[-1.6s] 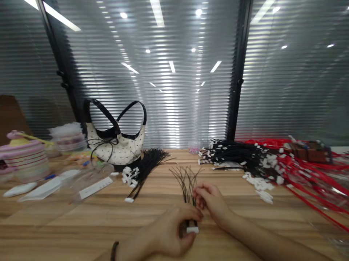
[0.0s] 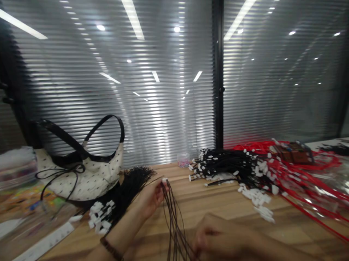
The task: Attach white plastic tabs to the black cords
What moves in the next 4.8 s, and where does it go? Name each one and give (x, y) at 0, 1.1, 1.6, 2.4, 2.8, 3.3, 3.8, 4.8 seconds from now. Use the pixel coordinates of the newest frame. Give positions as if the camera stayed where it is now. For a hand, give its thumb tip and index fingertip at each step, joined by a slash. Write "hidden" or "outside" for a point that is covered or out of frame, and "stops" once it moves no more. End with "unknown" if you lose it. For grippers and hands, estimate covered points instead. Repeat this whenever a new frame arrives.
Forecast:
black cord bundle with white connector: (174, 221) (179, 233) (180, 234) (180, 235) (179, 236) (175, 221) (175, 225) (177, 230)
white plastic tab: hidden hidden hidden (215, 183) (182, 200) (179, 198) (177, 205) (177, 202)
left hand: (164, 180)/(166, 181) (168, 190)/(170, 195) (171, 192)/(171, 196) (171, 190)/(171, 196) (179, 201)/(180, 209) (179, 197)/(179, 207) (179, 202)/(178, 212) (177, 200)/(180, 210)
right hand: (193, 239)/(199, 256) (217, 182)/(221, 181) (221, 177)/(220, 175) (217, 186)/(217, 187) (182, 203)/(187, 199) (179, 200)/(181, 198) (176, 205)/(175, 205) (178, 197)/(181, 203)

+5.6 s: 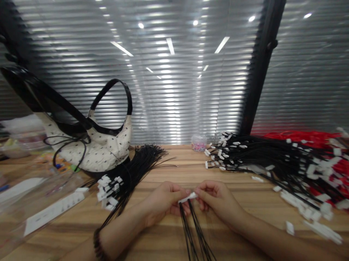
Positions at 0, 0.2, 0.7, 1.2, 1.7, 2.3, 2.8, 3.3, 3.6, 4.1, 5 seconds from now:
black cord bundle with white connector: (193, 232) (192, 232) (193, 232) (195, 233) (193, 233) (197, 235) (197, 235) (202, 237) (202, 228) (198, 225) (198, 227)
white plastic tab: (192, 195) (192, 196) (194, 190) (196, 190) (196, 192) (194, 194) (193, 192) (191, 187) (190, 185) (191, 186) (193, 189)
left hand: (194, 191)/(192, 204) (194, 192)/(192, 204) (193, 190)/(193, 199) (193, 192)/(194, 202) (194, 192)/(193, 207) (192, 195)/(192, 205) (190, 194)/(189, 202) (190, 189)/(190, 197) (191, 186)/(191, 195) (190, 187)/(192, 197) (191, 189)/(191, 201)
right hand: (194, 190)/(196, 196) (193, 191)/(196, 198) (196, 186)/(200, 198) (189, 197)/(195, 209) (190, 202)/(192, 213) (190, 202)/(189, 213) (212, 204)/(202, 192) (278, 136)/(267, 144) (201, 187)/(210, 199) (205, 197)/(209, 209) (200, 194)/(204, 198)

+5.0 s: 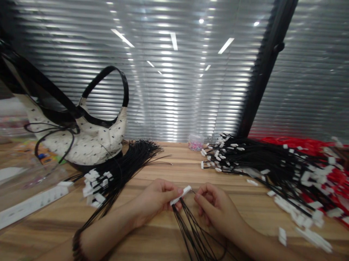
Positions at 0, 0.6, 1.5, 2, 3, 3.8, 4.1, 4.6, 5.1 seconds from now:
black cord bundle with white connector: (190, 231) (188, 233) (188, 232) (185, 231) outside (189, 249) (191, 253) (192, 256) outside
white plastic tab: (187, 189) (188, 193) (189, 193) (187, 189) (195, 212) (193, 207) (193, 207) (193, 205) (196, 204)
left hand: (186, 190)/(184, 203) (187, 194)/(185, 210) (186, 195)/(186, 206) (185, 192)/(181, 205) (199, 216)/(184, 225) (196, 211)/(186, 221) (195, 209)/(186, 220) (196, 207)/(185, 219) (198, 209)/(185, 219)
right hand: (194, 195)/(198, 200) (194, 199)/(198, 208) (192, 198)/(194, 205) (213, 220)/(214, 235) (185, 181)/(185, 174) (190, 216)/(192, 230) (204, 232)/(195, 226) (281, 187)/(272, 189) (248, 179)/(243, 181)

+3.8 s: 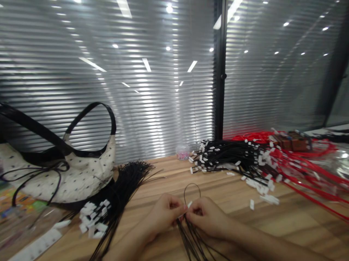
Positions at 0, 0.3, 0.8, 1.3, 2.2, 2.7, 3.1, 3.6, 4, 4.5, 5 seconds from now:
black cord bundle with white connector: (192, 239) (194, 242) (193, 237) (214, 257) outside outside (210, 252) (197, 242) (193, 232) stops
right hand: (188, 214)/(192, 225) (201, 223)/(193, 220) (236, 169)/(232, 172) (222, 171)/(219, 174) unknown

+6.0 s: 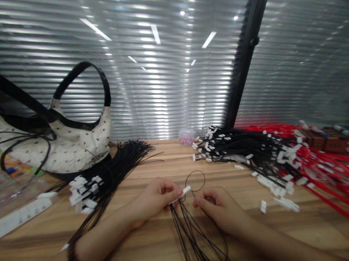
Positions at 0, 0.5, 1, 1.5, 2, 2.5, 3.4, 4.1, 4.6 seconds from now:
black cord bundle with white connector: (187, 228) (185, 233) (185, 230) (167, 210) (169, 208) (170, 206) (166, 207) (170, 227) (172, 224)
white plastic tab: (187, 189) (188, 194) (188, 193) (170, 179) (170, 177) (171, 176) (157, 161) (174, 185) (177, 184)
left hand: (187, 192)/(183, 205) (188, 197)/(184, 206) (188, 195)/(184, 206) (170, 179)/(167, 191) (168, 176)/(165, 188) (169, 177)/(163, 187) (154, 164)/(154, 174) (176, 185)/(168, 197) (175, 185)/(171, 197)
right hand: (196, 199)/(195, 208) (200, 202)/(202, 214) (198, 199)/(192, 206) (179, 185)/(175, 190) (176, 180)/(180, 188) (177, 182)/(180, 188) (186, 190)/(180, 190) (176, 171)/(173, 166) (171, 201)/(172, 208)

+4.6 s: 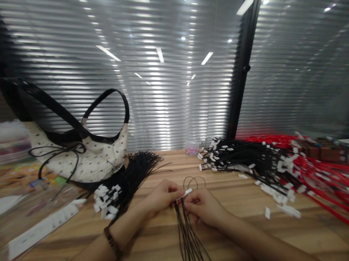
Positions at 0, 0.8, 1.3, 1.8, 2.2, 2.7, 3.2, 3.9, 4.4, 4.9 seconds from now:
black cord bundle with white connector: (187, 228) (192, 223) (196, 224) (195, 227) (192, 225) (190, 222) (191, 224) (188, 225) (189, 224) (189, 222)
right hand: (184, 208)/(185, 215) (219, 185)/(215, 189) (230, 190)/(217, 176) (254, 155)/(243, 155) (193, 192)/(198, 206) (191, 194)/(195, 209) (191, 194)/(196, 208) (194, 198)/(190, 208) (191, 196)/(190, 205) (195, 195)/(190, 204)

